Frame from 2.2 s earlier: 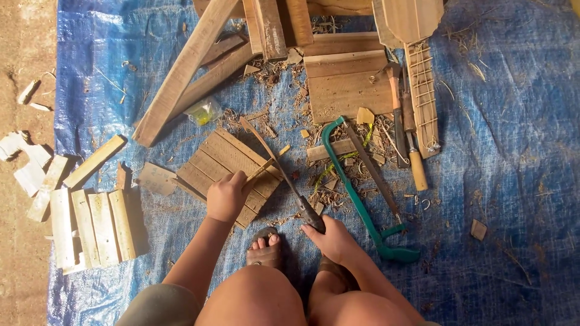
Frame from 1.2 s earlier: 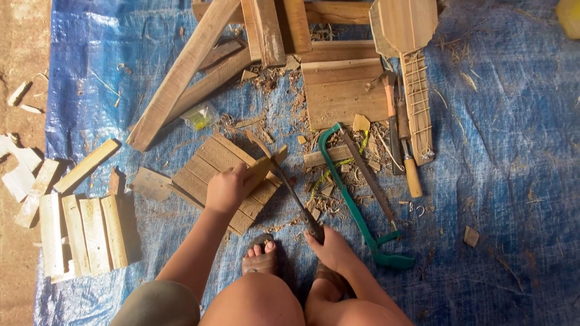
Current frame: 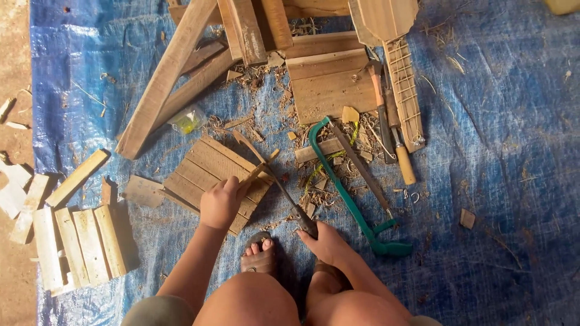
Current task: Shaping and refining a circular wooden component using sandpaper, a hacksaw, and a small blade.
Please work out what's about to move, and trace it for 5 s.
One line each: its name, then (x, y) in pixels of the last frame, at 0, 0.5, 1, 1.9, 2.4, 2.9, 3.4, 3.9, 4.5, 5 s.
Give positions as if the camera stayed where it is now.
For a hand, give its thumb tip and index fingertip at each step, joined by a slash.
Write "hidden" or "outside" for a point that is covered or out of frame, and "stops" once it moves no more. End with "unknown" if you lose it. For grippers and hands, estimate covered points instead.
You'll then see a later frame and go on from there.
hooked machete with dark handle: (281, 187) (283, 189) (283, 189) (286, 191) (284, 194) (294, 149) (276, 189) (292, 142) (278, 194) (279, 194)
left hand: (246, 185)/(233, 190) (244, 184)/(230, 187) (248, 186)/(234, 185) (257, 187)/(247, 189) (254, 188)/(244, 189) (254, 186)/(243, 188) (250, 188)/(237, 188) stops
right hand: (302, 231)/(309, 237) (303, 232)/(308, 236) (299, 240)/(297, 239) (304, 242)/(311, 244) (302, 241)/(314, 245) (312, 225)/(319, 222) (301, 236)/(309, 243) (305, 224)/(310, 217) (301, 244)/(302, 247) (303, 242)/(306, 245)

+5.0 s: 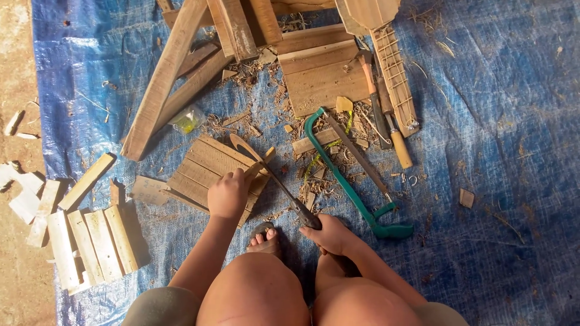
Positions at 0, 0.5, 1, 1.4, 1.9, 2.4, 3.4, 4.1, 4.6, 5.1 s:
hooked machete with dark handle: (279, 184) (283, 179) (280, 158) (276, 186) (277, 186) (276, 151) (274, 186) (268, 167) (311, 126) (283, 153)
round wooden cutout with square tab: (251, 174) (251, 170) (245, 169) (246, 173) (245, 172) (249, 171) (242, 175) (250, 211) (231, 177) (224, 182)
left hand: (250, 179)/(238, 181) (252, 175)/(238, 177) (246, 173)/(233, 174) (246, 178)/(235, 176) (244, 178)/(233, 178) (247, 174)/(241, 177) (242, 177)/(232, 178) (250, 210)/(237, 208) (226, 169)/(211, 166) (221, 164)/(207, 165)
right hand: (305, 229)/(308, 232) (307, 225)/(314, 229) (305, 220)/(310, 217) (305, 219)/(309, 236) (297, 234)/(305, 237) (298, 215)/(303, 218) (294, 235)/(298, 234) (302, 220)/(307, 217) (324, 213)/(326, 205) (310, 220)/(314, 214)

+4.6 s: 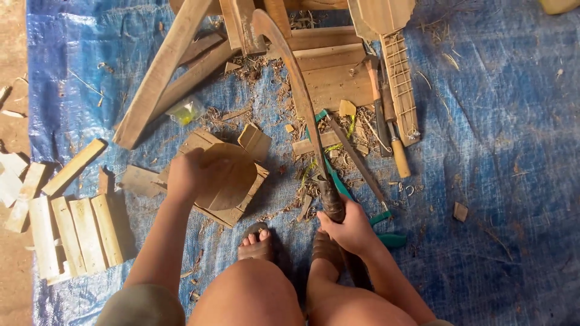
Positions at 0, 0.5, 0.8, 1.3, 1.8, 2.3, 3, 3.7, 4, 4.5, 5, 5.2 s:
hooked machete with dark handle: (312, 127) (282, 152) (273, 177) (289, 177) (283, 175) (288, 156) (270, 160) (265, 185) (265, 187) (292, 131) (266, 188) (265, 188)
round wooden cutout with square tab: (227, 174) (219, 178) (222, 185) (227, 182) (225, 174) (229, 185) (231, 175) (231, 175) (232, 175) (229, 176) (232, 182) (231, 183)
left hand: (222, 165)/(206, 161) (217, 160)/(202, 159) (223, 173)/(206, 174) (247, 218)/(233, 170) (232, 187)/(226, 177) (224, 182)/(215, 183) (228, 178)/(220, 178) (229, 181)/(218, 182) (227, 181)/(216, 184) (222, 181)/(207, 186) (231, 184)/(213, 193) (230, 184)/(215, 189)
right hand: (320, 215)/(322, 208) (305, 221)/(309, 216) (295, 233)/(302, 234) (303, 233)/(307, 237) (305, 236)/(307, 235) (310, 229)/(311, 229) (297, 222)/(299, 229) (290, 227)/(291, 231) (289, 229)/(291, 234) (303, 209)/(302, 211) (286, 232)/(291, 237) (286, 231)/(291, 237)

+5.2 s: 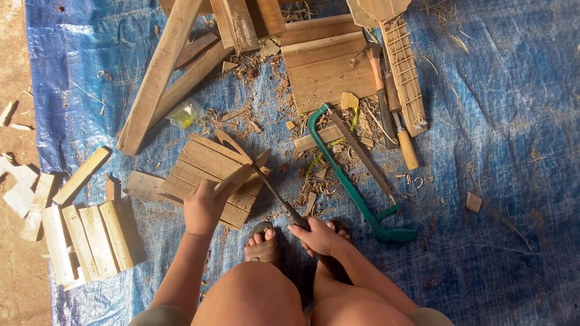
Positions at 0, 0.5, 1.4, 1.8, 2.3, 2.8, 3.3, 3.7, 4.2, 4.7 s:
hooked machete with dark handle: (268, 186) (266, 182) (293, 175) (292, 175) (278, 181) (277, 181) (275, 180) (274, 180) (271, 183) (279, 168)
left hand: (232, 183)/(217, 190) (224, 181)/(209, 190) (227, 166)/(216, 171) (260, 190)/(232, 157) (263, 194)/(233, 165) stops
right hand: (291, 229)/(296, 235) (296, 228)/(297, 232) (314, 224)/(312, 221) (314, 224)/(312, 229) (298, 221)/(300, 227) (298, 219)/(303, 224) (298, 218)/(302, 222) (298, 216)/(303, 221) (298, 219)/(305, 226) (304, 214)/(307, 221)

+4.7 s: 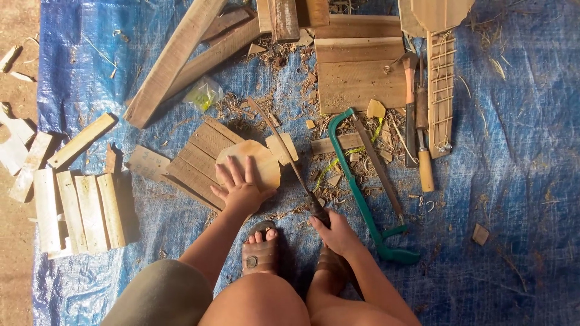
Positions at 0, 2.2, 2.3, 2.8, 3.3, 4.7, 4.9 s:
hooked machete with dark handle: (294, 166) (313, 168) (318, 166) (324, 179) (323, 175) (336, 190) (336, 190)
round wooden cutout with square tab: (249, 168) (241, 172) (241, 172) (241, 172) (241, 172) (278, 169) (253, 171)
pale slatted wooden panel: (79, 213) (54, 246) (52, 247) (112, 210) (162, 187) (224, 173) (234, 163)
left hand: (275, 189)/(247, 157) (129, 231)/(54, 229) (129, 236)/(53, 226) (174, 239)/(111, 205) (208, 229)/(155, 190) (250, 204)/(219, 172) (230, 190)/(214, 170)
right hand: (313, 217)/(314, 224) (339, 228)/(337, 226) (340, 226)/(338, 224) (341, 227)/(357, 228) (328, 204)/(340, 197) (332, 155)/(334, 151) (308, 153)/(310, 149)

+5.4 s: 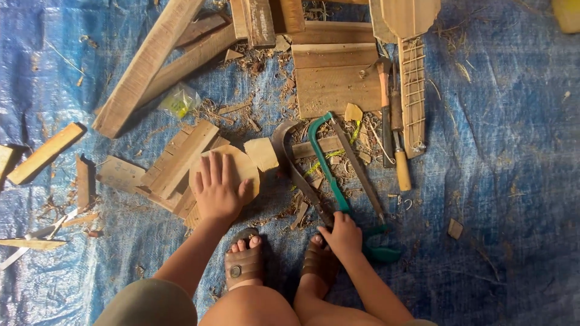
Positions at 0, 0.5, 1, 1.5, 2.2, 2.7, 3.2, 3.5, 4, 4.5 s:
hooked machete with dark handle: (302, 183) (300, 172) (262, 176) (265, 177) (279, 169) (270, 148) (269, 151) (274, 176) (272, 184) (277, 187)
right hand: (321, 227)/(337, 215) (305, 221)/(315, 211) (283, 221)/(294, 225) (289, 222)/(301, 225) (291, 217)/(301, 222) (289, 212)/(299, 214) (288, 212)/(298, 219) (291, 219)/(299, 229) (299, 236)/(307, 243) (302, 240)/(310, 247)

